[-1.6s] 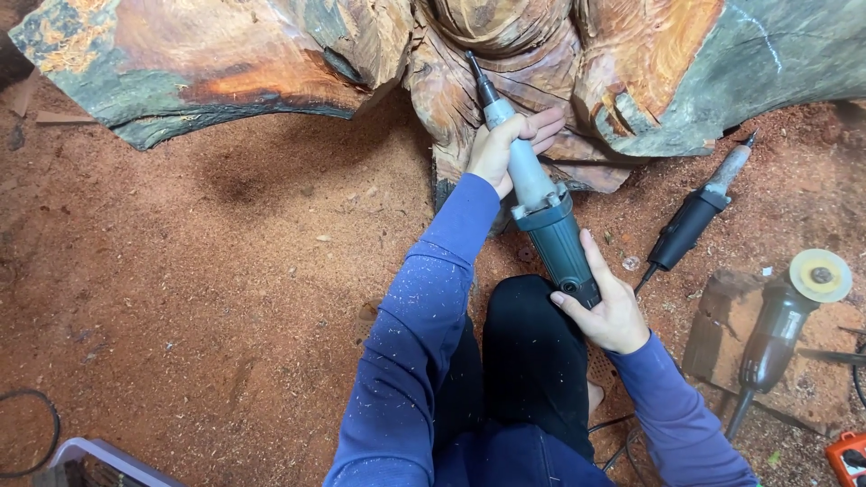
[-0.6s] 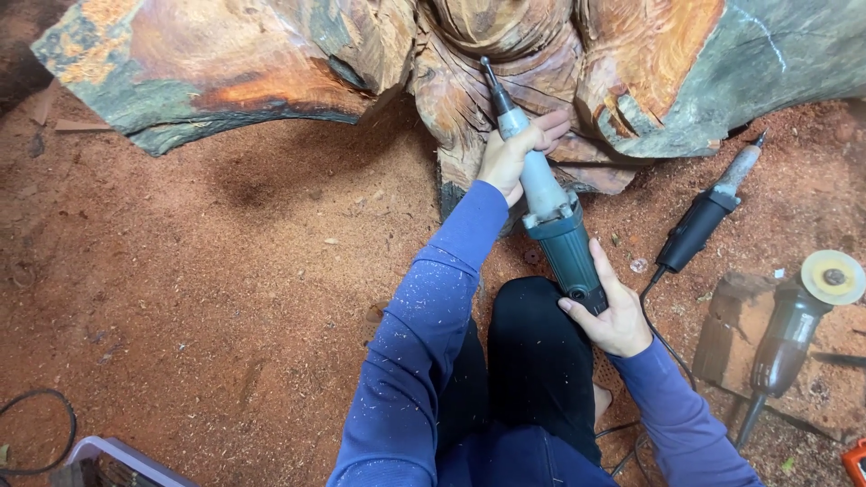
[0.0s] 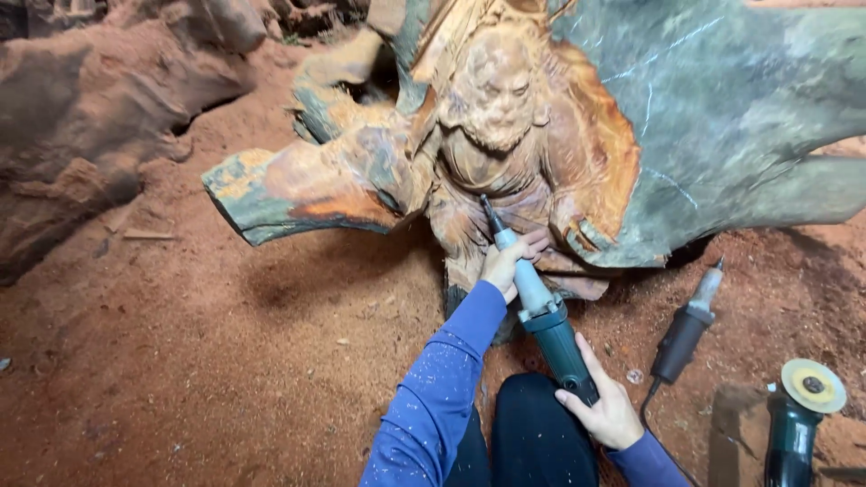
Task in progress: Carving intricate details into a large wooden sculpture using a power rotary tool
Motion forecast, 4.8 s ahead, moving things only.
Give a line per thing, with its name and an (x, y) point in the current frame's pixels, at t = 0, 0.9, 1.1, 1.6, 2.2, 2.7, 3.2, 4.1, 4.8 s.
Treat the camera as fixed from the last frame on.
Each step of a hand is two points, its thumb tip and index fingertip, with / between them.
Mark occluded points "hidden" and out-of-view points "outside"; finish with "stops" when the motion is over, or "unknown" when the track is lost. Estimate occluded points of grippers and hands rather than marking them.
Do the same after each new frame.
teal and grey rotary grinder: (541, 310) (545, 316) (545, 315) (543, 317) (544, 317) (549, 316) (555, 316) (552, 315) (561, 309)
left hand: (527, 255)/(541, 233) (531, 261)/(543, 240) (533, 263)/(541, 239) (532, 265)/(542, 241) (531, 265)/(544, 243) (539, 261)/(543, 241) (547, 257)/(546, 244) (544, 256)/(546, 242) (556, 246)/(554, 246)

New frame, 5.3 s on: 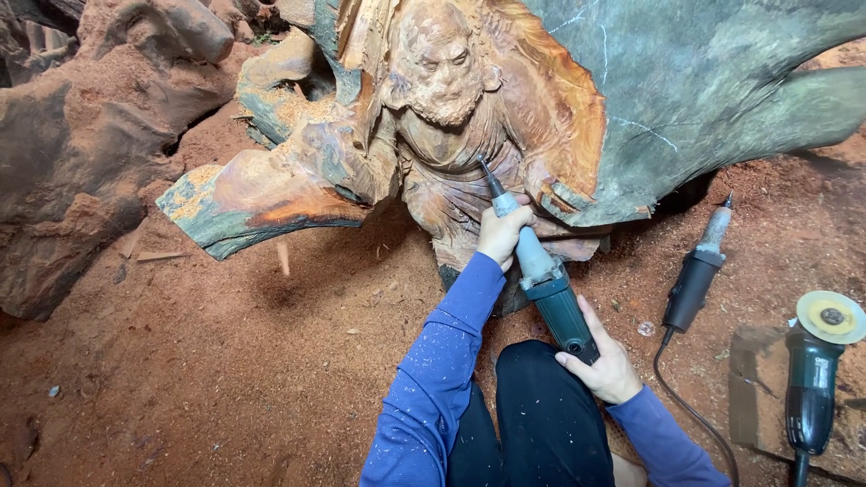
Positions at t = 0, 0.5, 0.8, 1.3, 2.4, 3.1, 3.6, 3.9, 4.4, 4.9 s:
left hand: (529, 218)/(529, 200) (526, 221)/(527, 201) (526, 222)/(529, 203) (523, 227)/(528, 203) (528, 221)/(531, 201) (529, 217)/(529, 205) (537, 202)/(535, 203) (539, 203)/(538, 205) (525, 215)/(523, 195) (523, 221)/(520, 196)

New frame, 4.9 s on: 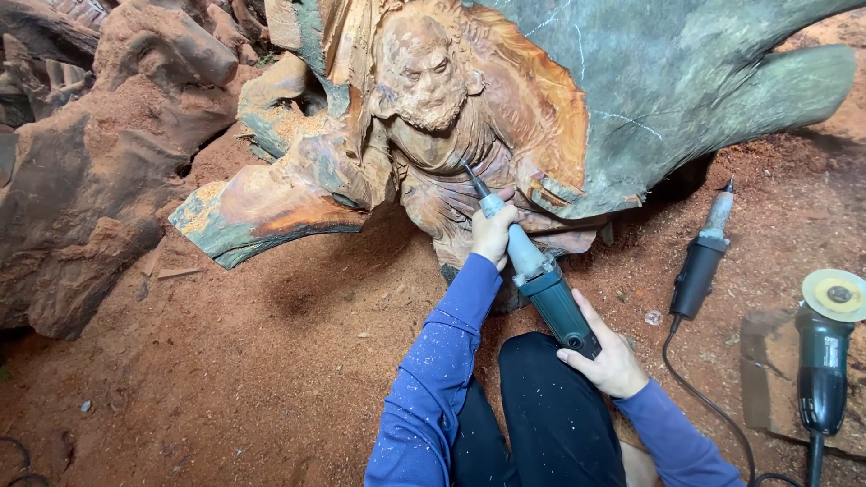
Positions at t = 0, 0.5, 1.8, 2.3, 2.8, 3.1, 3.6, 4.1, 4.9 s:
teal and grey rotary grinder: (536, 272) (534, 272) (530, 273) (527, 272) (526, 271) (532, 270) (522, 271) (517, 271) (533, 288)
left hand: (515, 216)/(512, 192) (515, 214)/(507, 194) (510, 217)/(512, 200) (510, 220)/(508, 196) (511, 217)/(507, 192) (516, 211)/(509, 194) (503, 216)/(503, 192) (497, 218)/(502, 197) (513, 229)/(523, 217)
right hand: (565, 358)/(577, 291) (555, 353)/(568, 286) (552, 350)/(562, 284) (552, 351)/(562, 285) (551, 350)/(561, 283) (552, 349)/(565, 285) (552, 349)/(559, 283) (544, 349)/(553, 283) (564, 391)/(578, 318)

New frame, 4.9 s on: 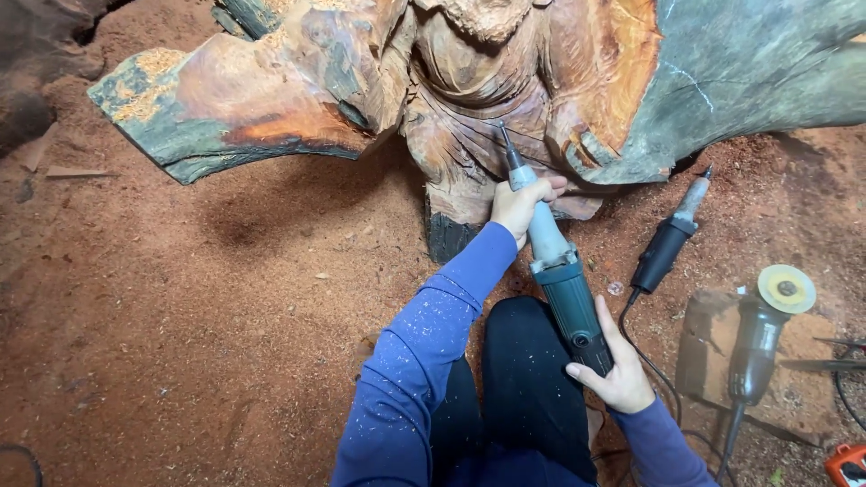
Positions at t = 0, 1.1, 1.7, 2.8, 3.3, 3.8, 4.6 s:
teal and grey rotary grinder: (556, 262) (547, 243) stops
left hand: (547, 194)/(557, 182) (537, 177)/(544, 165) (544, 176)/(544, 166) (563, 176)/(553, 175) (565, 172)/(552, 173) (561, 175)/(553, 167) (555, 177)/(551, 164)
right hand: (572, 371)/(598, 300) (568, 339)/(588, 281) (567, 340)/(588, 282) (559, 351)/(592, 293) stops

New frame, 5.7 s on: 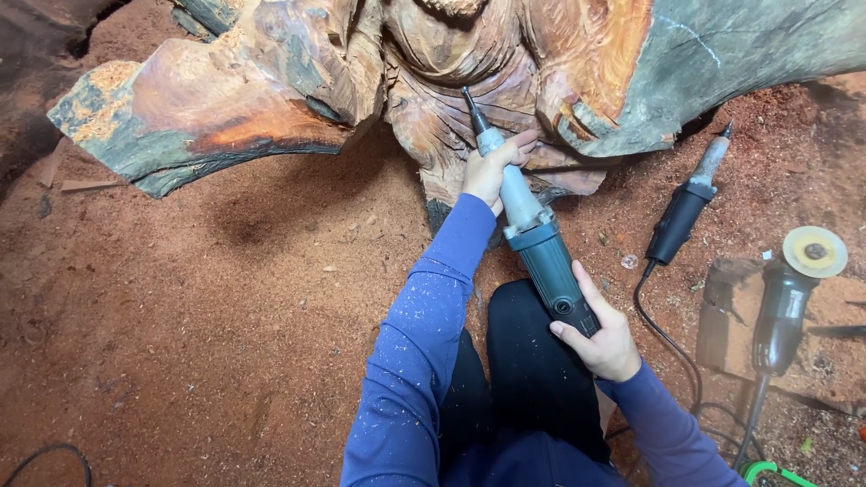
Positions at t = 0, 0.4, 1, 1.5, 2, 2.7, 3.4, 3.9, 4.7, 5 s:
teal and grey rotary grinder: (529, 225) (527, 223) (530, 223) (536, 224) (538, 224) (554, 233) (612, 192) (605, 193) (608, 198) (610, 200)
left hand: (519, 157)/(526, 133) (519, 156)/(522, 130) (521, 153)/(523, 129) (527, 152)/(529, 129) (528, 152)/(529, 131) (553, 148)/(536, 145) (548, 118)/(566, 103) (546, 118)/(553, 121) (558, 114)/(572, 99) (561, 118)/(574, 112)
right hand: (549, 328)/(571, 264) (549, 322)/(569, 258) (553, 322)/(575, 259) (554, 324)/(578, 261) (554, 325)/(579, 261) (567, 333)/(596, 270) (725, 339)/(711, 243) (708, 339)/(694, 245) (701, 349)/(695, 259) (696, 353)/(694, 264)

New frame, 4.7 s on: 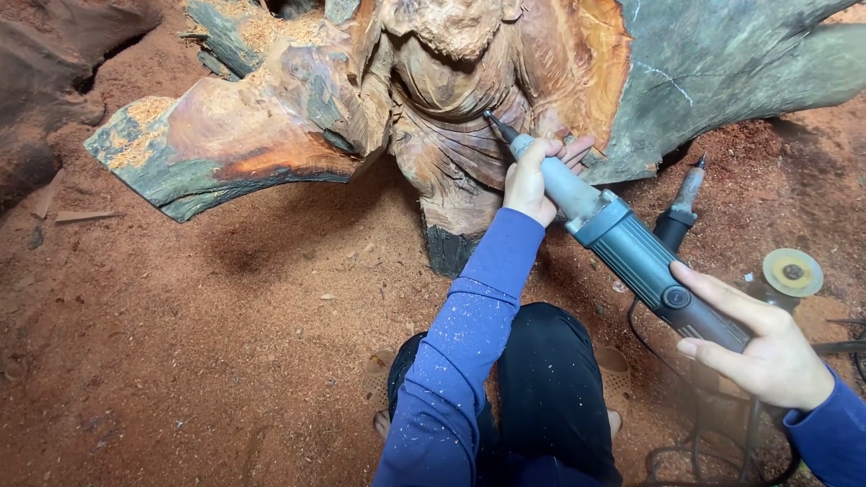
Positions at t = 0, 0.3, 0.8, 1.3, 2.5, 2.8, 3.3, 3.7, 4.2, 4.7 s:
right hand: (687, 352)/(677, 271) (684, 356)/(676, 276) (680, 361)/(676, 279) (673, 362)/(669, 283) (672, 363)/(668, 284) (670, 364)/(669, 285) (668, 365)/(670, 284) (663, 364)/(665, 285) (653, 365)/(662, 287) (643, 362)/(653, 290)

